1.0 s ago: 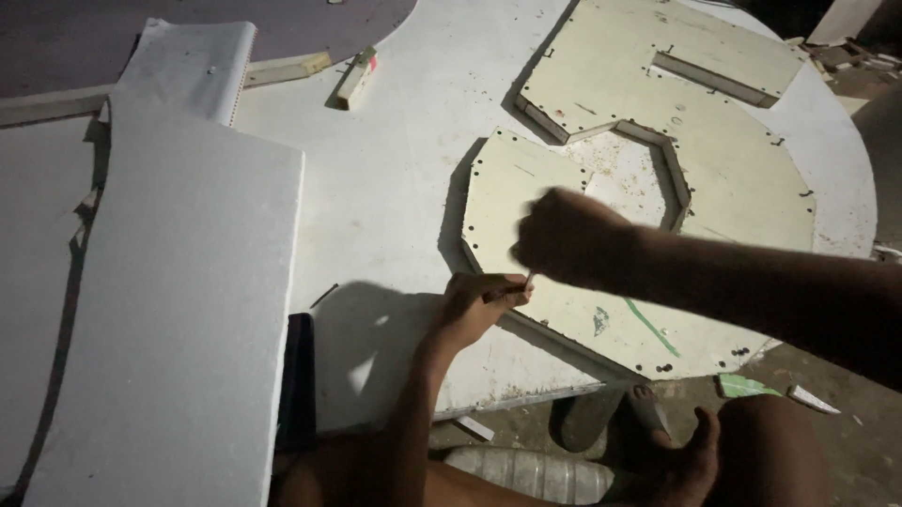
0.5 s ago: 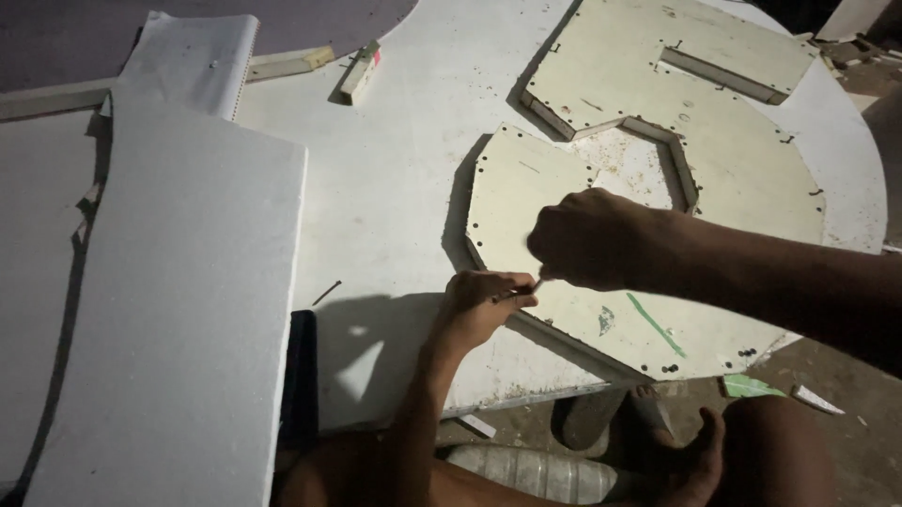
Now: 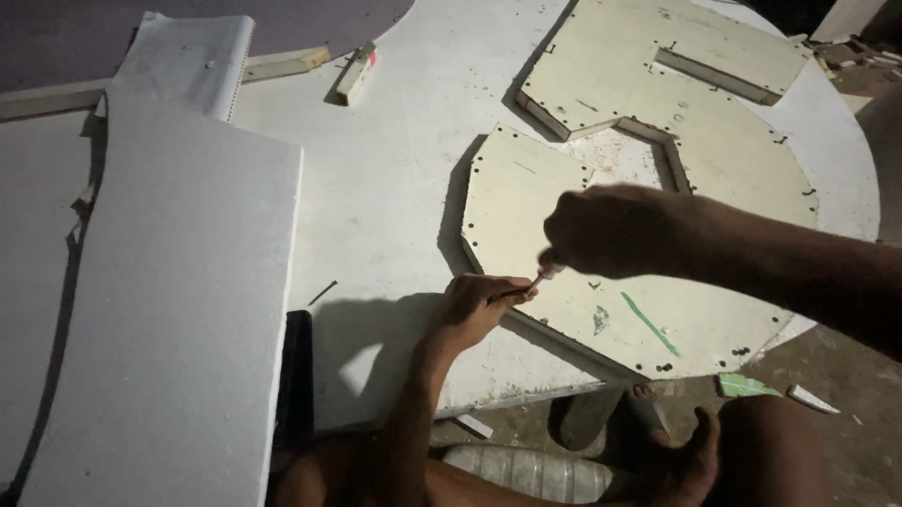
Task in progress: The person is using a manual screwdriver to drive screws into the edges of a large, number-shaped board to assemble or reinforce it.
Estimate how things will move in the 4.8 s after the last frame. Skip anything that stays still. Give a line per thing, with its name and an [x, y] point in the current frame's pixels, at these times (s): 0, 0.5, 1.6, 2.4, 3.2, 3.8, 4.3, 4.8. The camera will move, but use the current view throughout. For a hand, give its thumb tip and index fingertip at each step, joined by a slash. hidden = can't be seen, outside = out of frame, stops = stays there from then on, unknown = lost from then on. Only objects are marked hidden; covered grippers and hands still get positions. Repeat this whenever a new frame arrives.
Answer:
screwdriver with pinkish-red handle: [548, 269] [551, 273] [548, 274] [545, 273] [546, 274] [629, 245] [811, 309] [796, 322]
left hand: [528, 294]/[539, 285] [529, 296]/[537, 289] [527, 302]/[533, 296] [526, 298]/[533, 294] [511, 277]/[516, 266] [481, 267]/[463, 240] [502, 164]/[496, 153] [539, 152]/[530, 144]
right hand: [561, 267]/[578, 256] [556, 266]/[559, 252] [551, 273]/[564, 266] [547, 273]/[550, 265] [557, 283]/[521, 267] [646, 260]/[654, 257] [807, 321]/[798, 321] [795, 340]/[774, 341]

